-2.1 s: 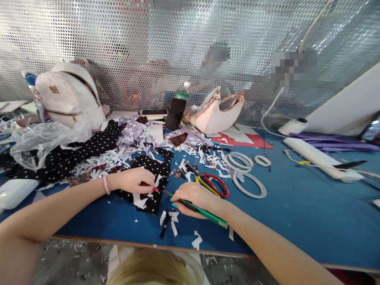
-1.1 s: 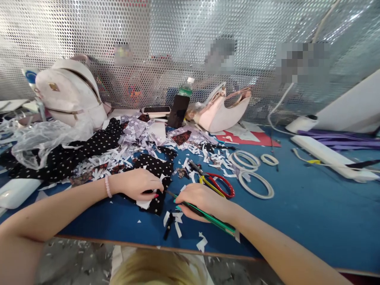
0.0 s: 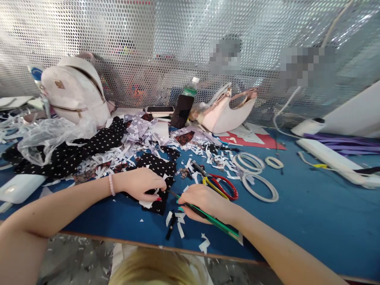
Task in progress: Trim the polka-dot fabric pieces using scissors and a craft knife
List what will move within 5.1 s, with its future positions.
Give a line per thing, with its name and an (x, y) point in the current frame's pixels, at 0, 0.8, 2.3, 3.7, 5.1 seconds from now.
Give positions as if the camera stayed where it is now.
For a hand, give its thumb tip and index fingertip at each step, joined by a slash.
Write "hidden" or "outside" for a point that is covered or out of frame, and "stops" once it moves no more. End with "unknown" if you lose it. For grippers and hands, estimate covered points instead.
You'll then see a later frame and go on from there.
green craft knife: (208, 217) (207, 218) (220, 215) (208, 203) (210, 194)
left hand: (159, 198)/(161, 194) (160, 197)/(160, 194) (159, 197)/(173, 177) (169, 193)/(169, 170) (169, 193)/(170, 170)
right hand: (182, 205)/(181, 209) (181, 206)/(181, 209) (187, 201)/(186, 207) (180, 187)/(187, 195) (181, 183)/(189, 195)

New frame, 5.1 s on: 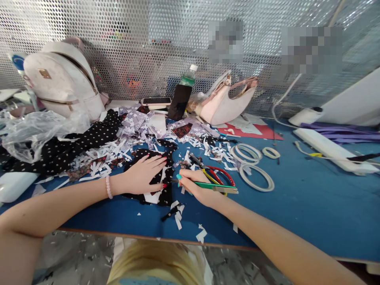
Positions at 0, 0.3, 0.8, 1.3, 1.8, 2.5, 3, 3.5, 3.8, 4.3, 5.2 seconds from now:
green craft knife: (207, 186) (207, 187) (208, 188) (207, 190) (208, 194) (206, 205) (207, 205) (206, 201) (207, 199) (208, 196) (199, 180)
polka-dot fabric piece with white paper template: (151, 178) (151, 178) (150, 178) (149, 179) (149, 179) (149, 179) (150, 179) (145, 191) stops
left hand: (166, 187)/(167, 164) (166, 187)/(167, 166) (163, 188)/(168, 166) (160, 188)/(169, 166) (160, 187)/(168, 165) (161, 187)/(168, 166) (162, 189)/(168, 167) (162, 183)/(148, 171) (159, 176)/(159, 177) (160, 181)/(164, 173) (160, 171)/(157, 176)
right hand: (178, 176)/(186, 188) (178, 177)/(187, 189) (178, 180)/(190, 190) (176, 182)/(188, 191) (175, 182)/(188, 192) (177, 189)/(189, 195) (177, 191)/(189, 196) (178, 185)/(191, 193) (179, 183)/(189, 193) (179, 182)/(188, 192) (172, 175)/(176, 181)

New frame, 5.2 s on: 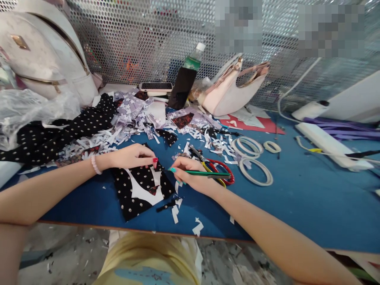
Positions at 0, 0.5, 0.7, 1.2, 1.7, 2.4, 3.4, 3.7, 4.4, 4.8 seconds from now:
green craft knife: (199, 173) (201, 182) (203, 178) (201, 163) (198, 160) (199, 160) (197, 161) (197, 161) (203, 159) (197, 168)
left hand: (157, 162)/(154, 168) (156, 168)/(151, 166) (155, 161)/(152, 165) (156, 180)/(153, 167) (150, 194)/(147, 176) (155, 168)/(150, 173) (154, 178)/(147, 174) (153, 175)/(151, 173) (152, 179)/(152, 180) (147, 179)/(152, 179)
right hand: (170, 168)/(174, 173) (172, 181)/(175, 184) (175, 181)/(176, 184) (172, 170)/(174, 173) (169, 169)/(173, 173) (170, 167)/(178, 171) (170, 167)/(184, 171) (169, 167)/(180, 173) (172, 160)/(181, 168) (168, 168)/(177, 176)

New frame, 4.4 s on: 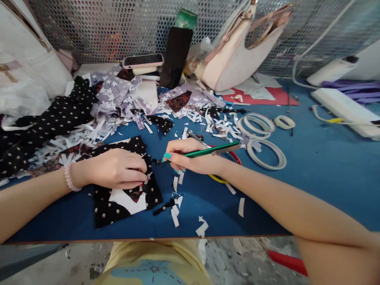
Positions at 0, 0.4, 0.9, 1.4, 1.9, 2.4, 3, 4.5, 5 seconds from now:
green craft knife: (202, 152) (195, 164) (194, 175) (189, 173) (197, 170) (190, 180) (184, 175) (189, 174) (203, 171)
polka-dot fabric piece with white paper template: (125, 184) (126, 185) (126, 188) (127, 187) (126, 187) (126, 187) (124, 188) (122, 190) (121, 192)
left hand: (142, 181)/(144, 181) (137, 182)/(142, 180) (129, 194)/(143, 192) (129, 194)/(143, 191) (128, 193)/(142, 191) (127, 192)/(139, 191) (127, 192)/(140, 191) (124, 196)/(141, 195) (123, 196)/(140, 193)
right hand: (164, 156)/(176, 165) (160, 167)/(172, 175) (157, 171)/(169, 179) (156, 173)/(172, 180) (159, 163)/(170, 177) (153, 169)/(164, 182) (155, 172)/(172, 181) (156, 176)/(174, 179) (166, 167)/(173, 174)

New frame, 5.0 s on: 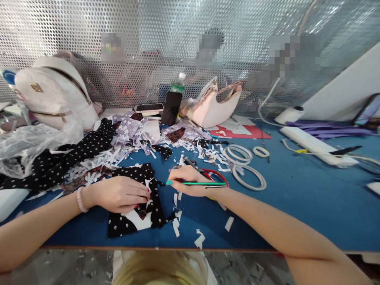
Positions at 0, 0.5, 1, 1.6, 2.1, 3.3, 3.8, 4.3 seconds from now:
green craft knife: (195, 184) (187, 151) (182, 155) stops
red and yellow scissors: (206, 173) (206, 173) (205, 177) (204, 175) (194, 176) (179, 194) (178, 196) (181, 201)
left hand: (137, 206)/(149, 205) (134, 206)/(153, 204) (140, 210)/(159, 197) (142, 214)/(158, 201) (141, 212)/(161, 194) (140, 208)/(156, 196) (141, 208)/(158, 193) (141, 208)/(159, 192)
right hand: (170, 182)/(175, 188) (191, 148)/(186, 140) (201, 168)/(211, 168) (214, 177)/(215, 175) (195, 181)/(199, 176) (181, 198)/(184, 192) (179, 199)/(182, 193) (184, 204)/(184, 198)

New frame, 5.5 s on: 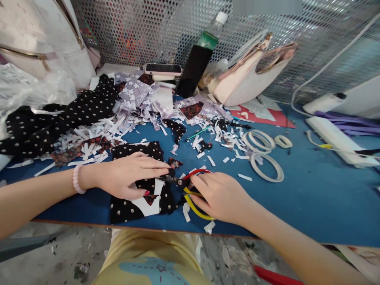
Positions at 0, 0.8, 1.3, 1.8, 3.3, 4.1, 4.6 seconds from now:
red and yellow scissors: (189, 187) (188, 186) (188, 186) (188, 186) (189, 193) (184, 189) (180, 187)
left hand: (146, 191)/(171, 174) (145, 191)/(170, 174) (145, 191)/(170, 174) (144, 191)/(170, 172) (143, 189)/(173, 170) (142, 188)/(171, 170) (143, 184)/(171, 165)
right hand: (191, 190)/(193, 186) (190, 189)/(193, 186) (188, 188)/(192, 186) (189, 188)/(193, 186) (193, 193)/(194, 190) (186, 191)/(188, 187) (182, 190)/(186, 188)

